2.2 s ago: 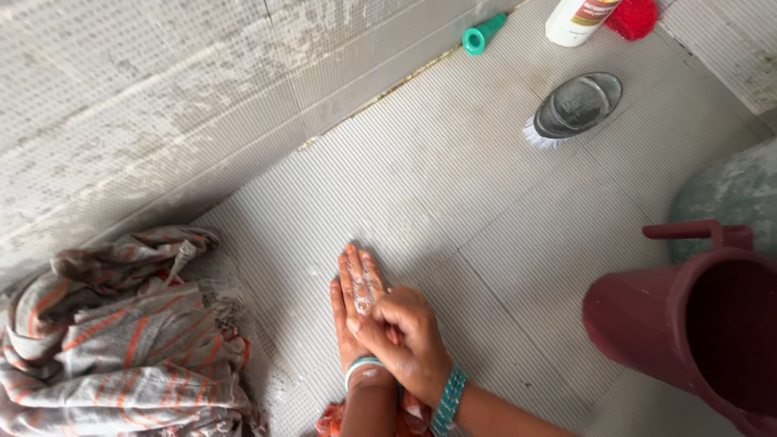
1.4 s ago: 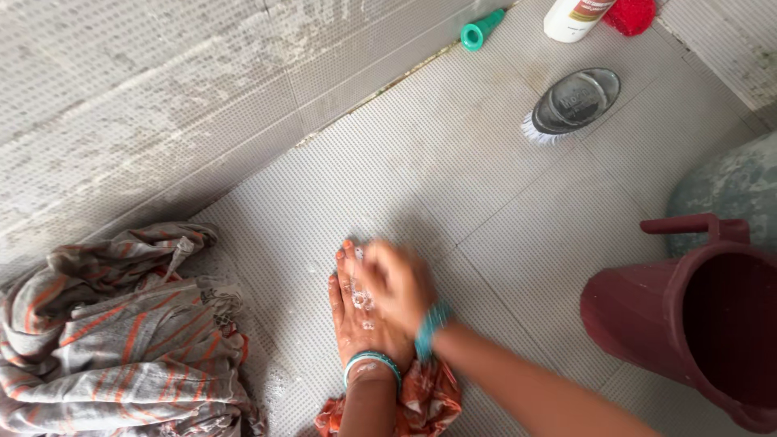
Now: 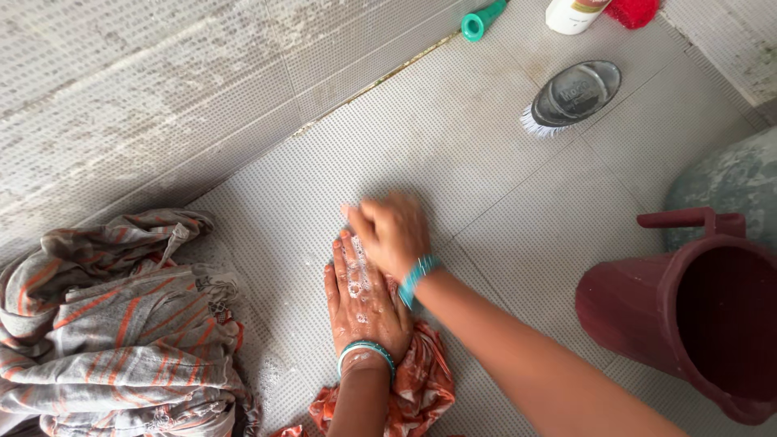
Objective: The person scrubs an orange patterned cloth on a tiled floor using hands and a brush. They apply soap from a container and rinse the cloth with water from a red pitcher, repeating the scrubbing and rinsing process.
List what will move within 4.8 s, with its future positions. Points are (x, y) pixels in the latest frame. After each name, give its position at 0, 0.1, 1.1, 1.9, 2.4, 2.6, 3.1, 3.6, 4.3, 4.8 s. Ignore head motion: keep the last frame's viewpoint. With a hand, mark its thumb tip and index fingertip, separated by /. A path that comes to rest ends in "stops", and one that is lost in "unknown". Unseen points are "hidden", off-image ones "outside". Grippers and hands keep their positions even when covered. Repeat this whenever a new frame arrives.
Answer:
orange patterned cloth: (420, 374) (422, 375) (397, 357) (403, 352) (416, 360) (409, 332) (420, 413) (419, 370) (426, 411) (408, 370)
left hand: (397, 287)/(365, 237) (399, 281)/(362, 238) (367, 354)/(353, 318) (372, 304)/(334, 275) (414, 323)/(401, 293) (421, 325)/(336, 278) (411, 315)/(367, 273) (414, 312)/(359, 280) (371, 260)/(389, 269) (353, 216)/(342, 224)
right hand: (345, 215)/(370, 232) (345, 200)/(365, 210) (445, 201)/(434, 176) (427, 244)/(430, 196) (408, 271)/(398, 237) (393, 223)/(405, 205) (371, 337)/(377, 304) (343, 256)/(363, 245) (386, 259)/(402, 261) (376, 217)/(390, 224)

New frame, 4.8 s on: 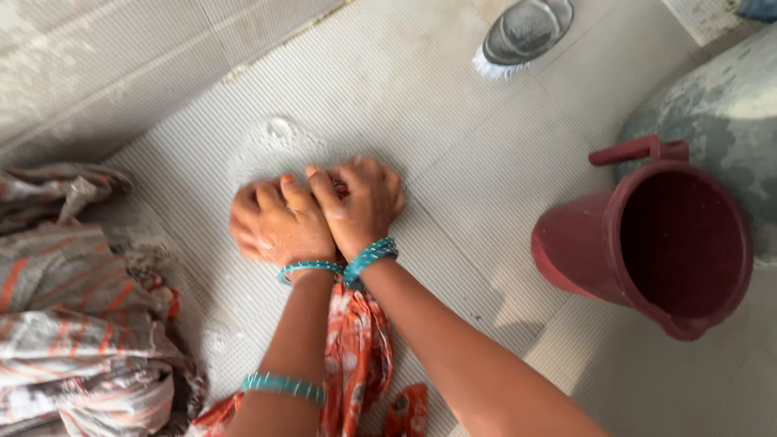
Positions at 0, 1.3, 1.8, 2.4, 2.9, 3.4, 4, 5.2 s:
orange patterned cloth: (358, 340) (354, 344) (353, 346) (352, 353) (366, 393) (354, 344) (359, 349) (360, 359)
left hand: (288, 175)/(278, 186) (290, 186)/(279, 189) (298, 171)/(298, 178) (305, 200)/(308, 213) (310, 250)/(296, 250) (288, 183)/(264, 183) (304, 185)/(283, 172) (328, 223)/(328, 229)
right hand: (314, 174)/(333, 184) (306, 176)/(319, 182) (314, 167)/(318, 179) (307, 186)/(314, 211) (332, 236)/(331, 236) (317, 158)/(317, 153) (325, 167)/(330, 152) (330, 217)/(343, 240)

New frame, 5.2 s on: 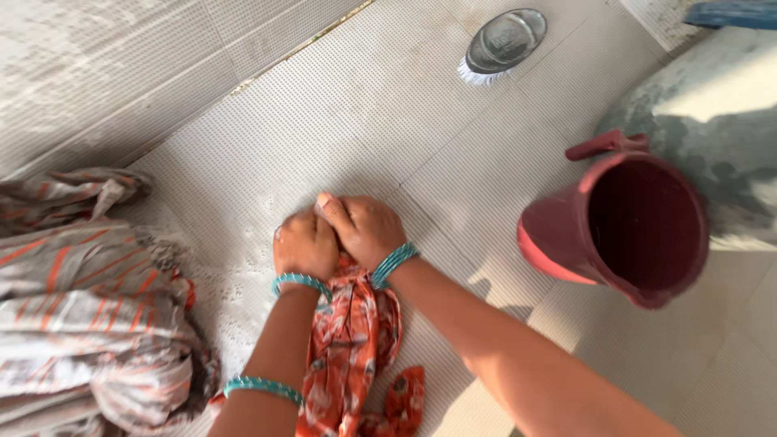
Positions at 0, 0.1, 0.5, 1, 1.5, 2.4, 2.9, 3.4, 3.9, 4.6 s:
orange patterned cloth: (352, 334) (348, 344) (372, 386) (384, 420) (353, 368) (361, 311) (363, 321) (352, 317) (363, 309) (420, 325)
left hand: (321, 209)/(320, 215) (311, 209)/(316, 215) (302, 267)/(303, 228) (278, 218)/(273, 213) (304, 217)/(311, 199) (234, 208)/(223, 184) (195, 214)/(177, 184) (371, 326)/(351, 325) (352, 315)/(296, 251) (373, 311)/(319, 242)
right hand: (322, 200)/(334, 223) (323, 226)/(343, 233) (380, 214)/(389, 222) (492, 79)/(465, 77) (326, 197)/(322, 211) (462, 136)/(478, 122) (468, 178)/(468, 153) (329, 284)/(321, 236) (345, 253)/(358, 201) (430, 231)/(425, 210)

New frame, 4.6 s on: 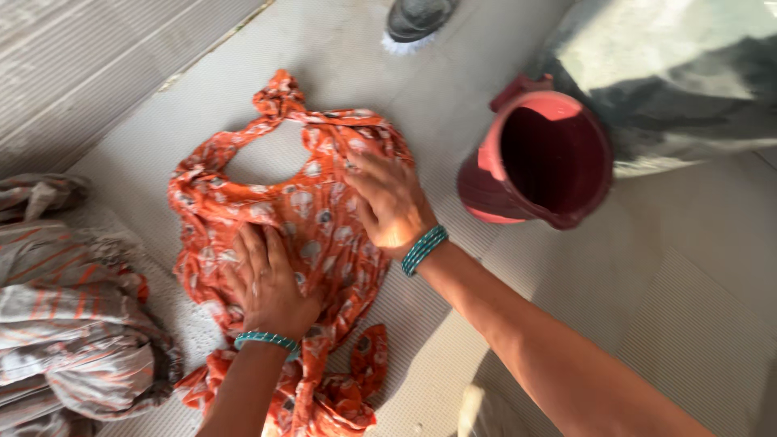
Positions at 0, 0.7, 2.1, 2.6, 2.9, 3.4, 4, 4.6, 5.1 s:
orange patterned cloth: (310, 249) (302, 219) stops
maroon plastic pitcher: (540, 158) (540, 158) (540, 158) (527, 163) (495, 141) outside outside outside (696, 17)
left hand: (324, 282)/(262, 224) (483, 177)/(451, 167) (328, 176)/(337, 170) (352, 184)/(353, 173) (341, 154)/(340, 145) (428, 36)/(435, 14) (726, 20)/outside outside (763, 60)/outside
right hand: (362, 197)/(353, 177) (520, 158)/(510, 152) (401, 157)/(389, 155) (479, 203)/(487, 201) (460, 206)/(465, 191) outside outside (759, 46)/(713, 29) (650, 88)/(632, 80)

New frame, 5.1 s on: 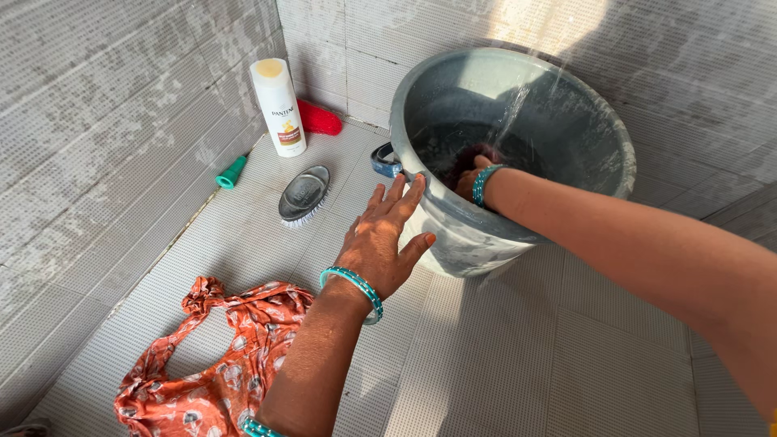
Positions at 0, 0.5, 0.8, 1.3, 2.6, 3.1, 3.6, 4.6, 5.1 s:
orange patterned cloth: (231, 376) (231, 376) (231, 376) (231, 376) (231, 376) (231, 376) (231, 376) (231, 376) outside
maroon plastic pitcher: (465, 166) (465, 167) (475, 152) (417, 80) (370, 306) (376, 296) stops
left hand: (434, 241)/(421, 178) (430, 249)/(399, 191) (414, 247)/(379, 202) (364, 204)/(333, 170) (351, 330)/(353, 334) (284, 332)/(291, 332) (234, 352)/(245, 344) (229, 378)/(235, 366) (197, 433)/outside
right hand: (470, 206)/(462, 200) (485, 196)/(479, 195) (495, 188)/(505, 165) (452, 109)/(441, 51) (389, 358)/(381, 346) (360, 285)/(355, 284) (242, 341)/(237, 359) (254, 325)/(250, 339) (192, 383)/(225, 316)

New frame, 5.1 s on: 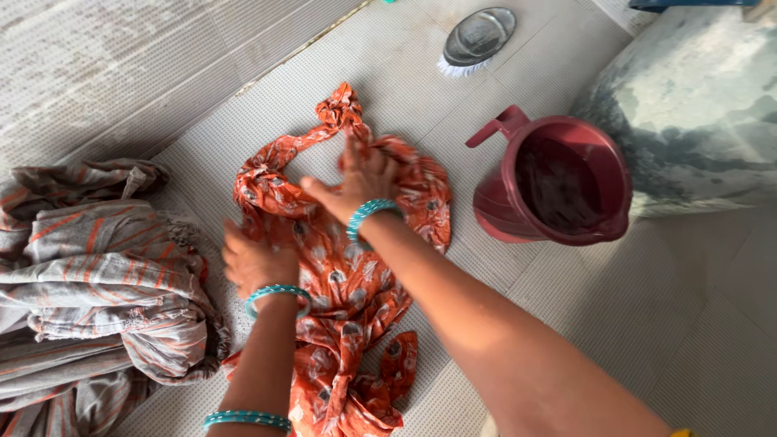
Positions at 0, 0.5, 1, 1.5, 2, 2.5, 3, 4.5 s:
orange patterned cloth: (334, 261) (326, 240) (326, 215) (310, 141) (305, 157) (317, 213) (312, 217) (309, 237)
left hand: (287, 237)/(235, 219) (308, 224)/(292, 199) (293, 177)/(307, 182) (291, 159)/(249, 147) (288, 163)/(264, 162) (301, 209)/(307, 221) (289, 203)/(310, 225) (307, 218)/(310, 215)
right hand: (302, 185)/(350, 133) (324, 148)/(318, 131) (321, 154)/(319, 176) (296, 143)/(312, 124) (297, 155)/(313, 132) (309, 195)/(311, 203) (313, 174)/(321, 199) (327, 214)/(328, 212)

